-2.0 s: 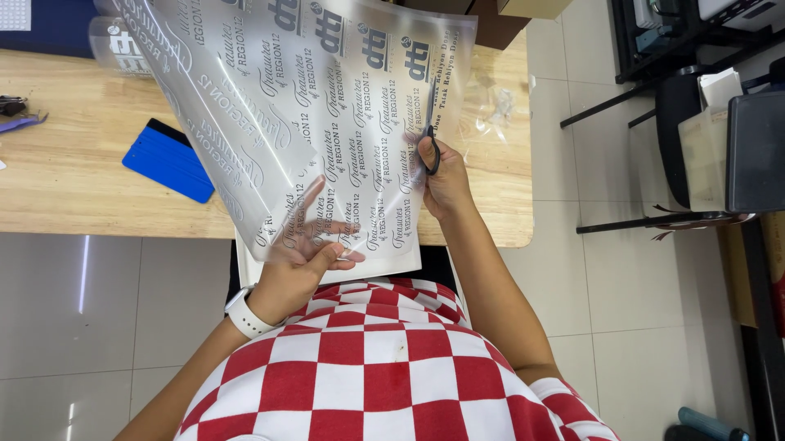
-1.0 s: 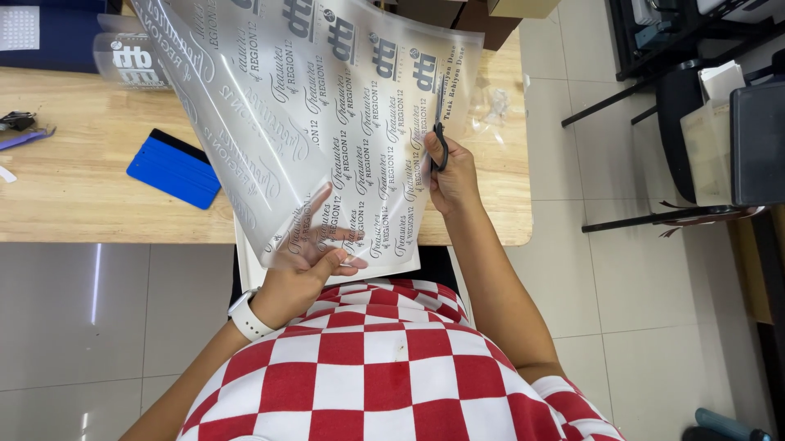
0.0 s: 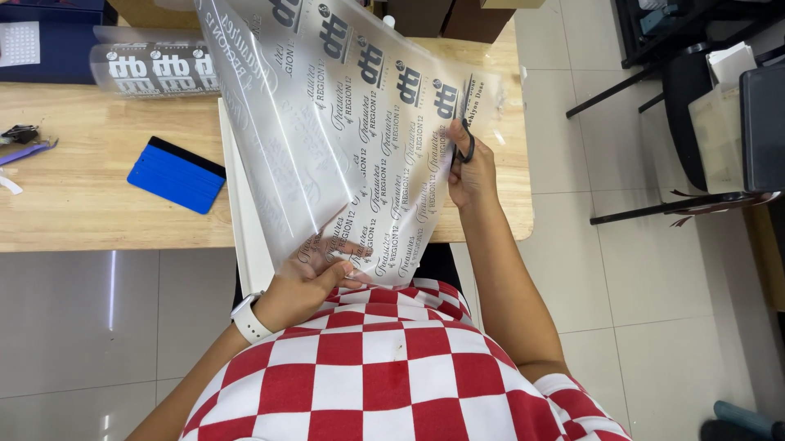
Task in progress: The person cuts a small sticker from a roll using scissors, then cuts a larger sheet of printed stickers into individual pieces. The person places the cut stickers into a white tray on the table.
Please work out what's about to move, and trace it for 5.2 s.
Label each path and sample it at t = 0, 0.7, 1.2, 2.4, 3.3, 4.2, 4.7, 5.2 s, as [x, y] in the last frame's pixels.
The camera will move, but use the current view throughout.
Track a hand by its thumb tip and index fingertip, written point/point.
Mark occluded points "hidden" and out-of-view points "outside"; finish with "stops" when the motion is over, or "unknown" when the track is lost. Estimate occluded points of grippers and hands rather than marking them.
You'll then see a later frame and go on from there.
black-handled scissors: [465, 129] [441, 136] [405, 145] [329, 209] [327, 237] [319, 247] [382, 151] [329, 175]
large clear printed sticker sheet: [343, 137] [325, 148] [282, 161] [181, 218] [150, 242] [171, 219] [150, 227] [31, 264]
narrow strip of text stickers: hidden hidden hidden hidden [325, 200] [336, 198] [375, 132] [348, 224]
left hand: [348, 262]/[359, 258] [335, 272]/[330, 214] [304, 279]/[293, 229] [162, 340]/[160, 297] [121, 320]/[118, 286] [68, 267]/[69, 271] [29, 281]/[40, 291] outside
right hand: [454, 121]/[449, 143] [427, 129]/[427, 153] [385, 140]/[393, 161] [310, 209]/[317, 223] [329, 250]/[331, 263] [311, 280]/[312, 261] [365, 204]/[357, 162] [331, 213]/[327, 194]

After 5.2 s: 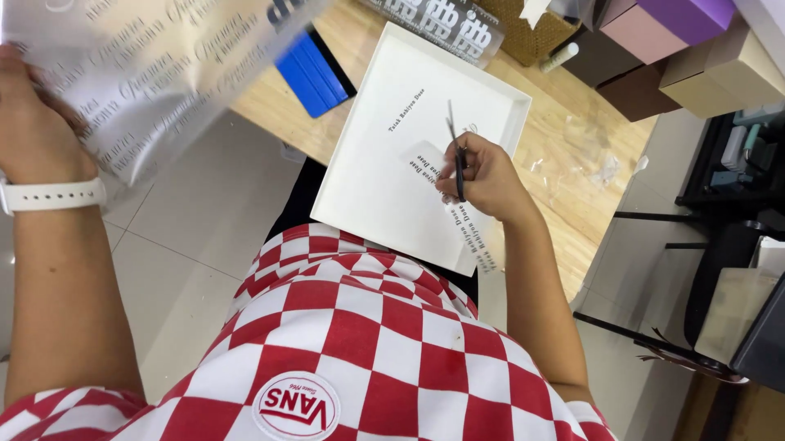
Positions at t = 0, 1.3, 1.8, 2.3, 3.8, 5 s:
black-handled scissors: [459, 154] [411, 190] [406, 190] [408, 222] [423, 208] [433, 185]
large clear printed sticker sheet: [141, 67] [289, 103] [294, 107] [306, 122] [337, 143] [352, 150]
narrow strip of text stickers: [456, 208] [441, 248] stops
left hand: [6, 51]/[37, 87] [172, 63]/[174, 61] [193, 71]/[170, 57] [205, 89]/[211, 95] [242, 112]/[248, 115] [265, 118]/[271, 120]
right hand: [437, 189]/[446, 170] [433, 184]/[385, 218] [397, 200]/[381, 202] [409, 248]/[401, 236] [439, 209]/[408, 224] [429, 194]/[421, 209]

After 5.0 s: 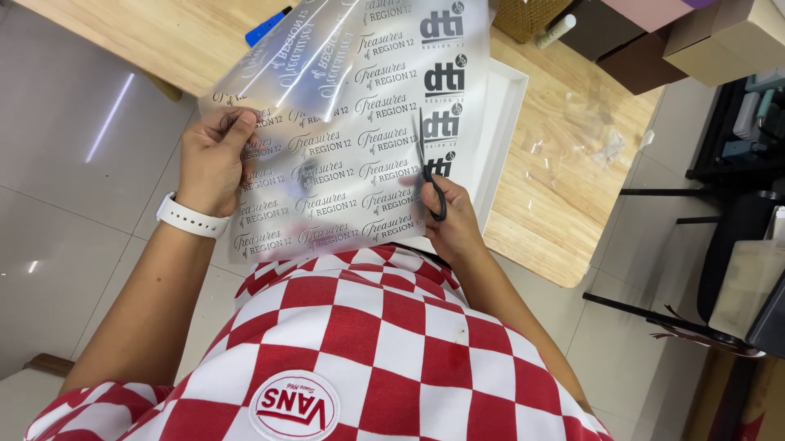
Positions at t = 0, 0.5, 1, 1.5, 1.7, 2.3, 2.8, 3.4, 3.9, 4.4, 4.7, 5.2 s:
black-handled scissors: [427, 173] [428, 163] [431, 154] [440, 142] [436, 143] [446, 129] [463, 109] [472, 102] [472, 93] [480, 108] [515, 154] [507, 179]
large clear printed sticker sheet: [343, 141] [355, 146] [356, 138] [361, 144] [361, 146] [359, 145] [360, 143] [372, 146] [364, 142] [221, 44] [157, 6] [342, 59]
strip of dti logo stickers: hidden hidden hidden hidden hidden hidden hidden hidden [489, 55] [420, 120] stops
left hand: [252, 113]/[258, 115] [259, 119]/[264, 123] [259, 121]/[264, 124] [266, 126]/[271, 128] [265, 127]/[269, 129] [271, 129]/[275, 131] [275, 130]/[279, 132] [289, 138]/[285, 149] [289, 144]/[285, 159] [171, 100]/[171, 99] [133, 67]/[126, 50] [255, 102]/[253, 123]
right hand: [422, 182]/[416, 197] [422, 170]/[415, 182] [423, 162]/[419, 179] [434, 145]/[418, 156] [423, 151]/[413, 154] [435, 134]/[423, 138] [452, 115]/[442, 125] [460, 107]/[452, 121] [455, 95]/[444, 107] [467, 111]/[456, 114] [489, 162]/[501, 165] [475, 190]/[500, 177]

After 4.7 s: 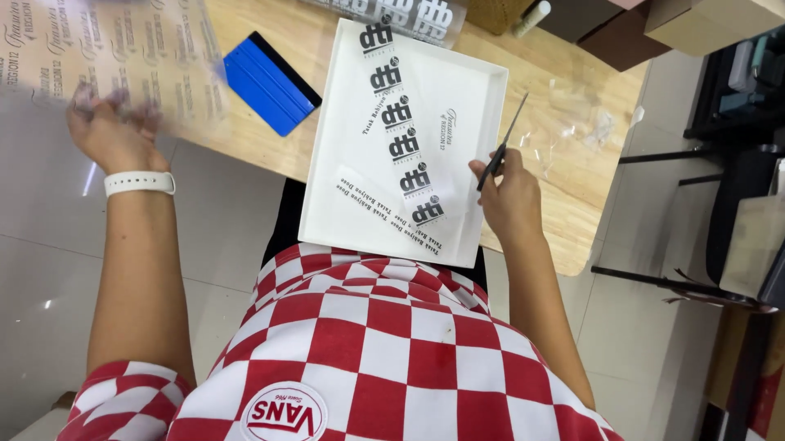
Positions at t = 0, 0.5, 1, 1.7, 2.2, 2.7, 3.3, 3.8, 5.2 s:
black-handled scissors: [500, 151] [495, 178] [570, 189] [549, 254] [545, 254] [540, 252] [549, 251] [546, 252] [539, 260]
large clear printed sticker sheet: [110, 61] [305, 89] stops
strip of dti logo stickers: [400, 129] [400, 129] [457, 116] [551, 150] [549, 153] [547, 151] [550, 165] stops
left hand: [103, 113]/[94, 97] [231, 131]/[233, 153] [480, 182]/[478, 129] [558, 223]/[586, 133] [560, 225]/[587, 135] [560, 221]/[582, 134] [560, 208]/[583, 151] [556, 211]/[583, 153] [562, 188]/[545, 172]
right hand: [475, 163]/[488, 163] [464, 193]/[487, 176] [521, 190]/[552, 170] [539, 274]/[525, 245] [534, 271]/[523, 244] [529, 272]/[519, 244] [547, 272]/[521, 243] [543, 277]/[522, 246] [527, 272]/[520, 261]

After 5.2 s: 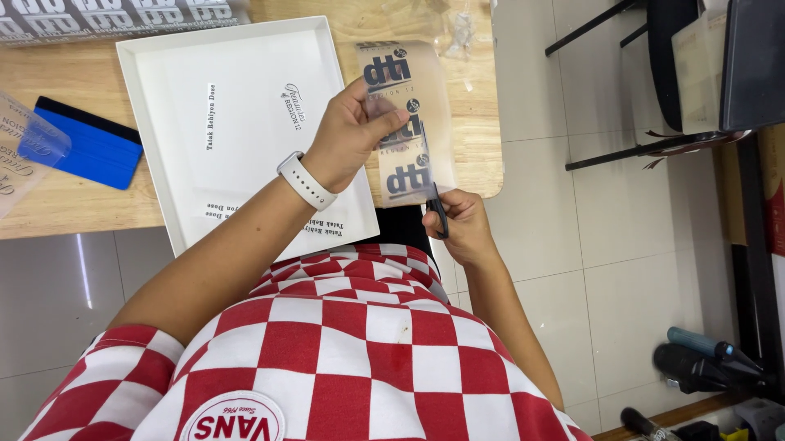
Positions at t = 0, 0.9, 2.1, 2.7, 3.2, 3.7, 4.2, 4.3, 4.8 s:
strip of dti logo stickers: [397, 104] [404, 104] [400, 119] [407, 125] [401, 127] [407, 125] [400, 136] [403, 142] [408, 149]
left hand: [407, 118]/[382, 110] [414, 133]/[409, 94] [414, 138]/[409, 83] [418, 150]/[412, 99] [413, 115]/[410, 86] [424, 139]/[418, 90] [411, 117]/[404, 76] [413, 122]/[407, 88] [412, 136]/[407, 118]
right hand: [424, 216]/[422, 207] [418, 208]/[418, 199] [433, 214]/[413, 200] [411, 202]/[416, 197] [420, 219]/[413, 195] [420, 209]/[418, 198] [423, 214]/[413, 189] [422, 213]/[415, 193] [414, 201]/[413, 184]

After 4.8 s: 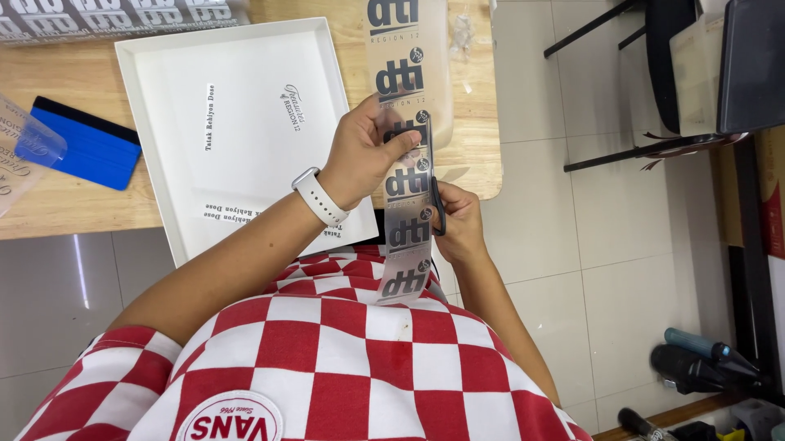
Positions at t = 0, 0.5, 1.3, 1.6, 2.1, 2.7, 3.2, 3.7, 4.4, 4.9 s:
strip of dti logo stickers: [407, 149] [410, 155] [407, 163] [411, 167] [411, 167] [417, 173] [417, 177] [416, 183] [412, 181] [394, 183]
left hand: [412, 136]/[407, 118] [412, 120]/[410, 104] [413, 129]/[415, 108] [414, 137]/[417, 116] [414, 134]/[417, 119] [424, 149]/[425, 136] [422, 104]/[423, 105] [421, 123]/[422, 126] [409, 115]/[417, 126] [406, 110]/[414, 123]
right hand: [413, 202]/[412, 184] [413, 206]/[414, 187] [419, 207]/[421, 192] [424, 200]/[420, 191] [414, 197]/[416, 186] [423, 185]/[419, 177] [423, 197]/[421, 187] [437, 187]/[415, 168] [427, 191]/[420, 190] [433, 203]/[423, 187]

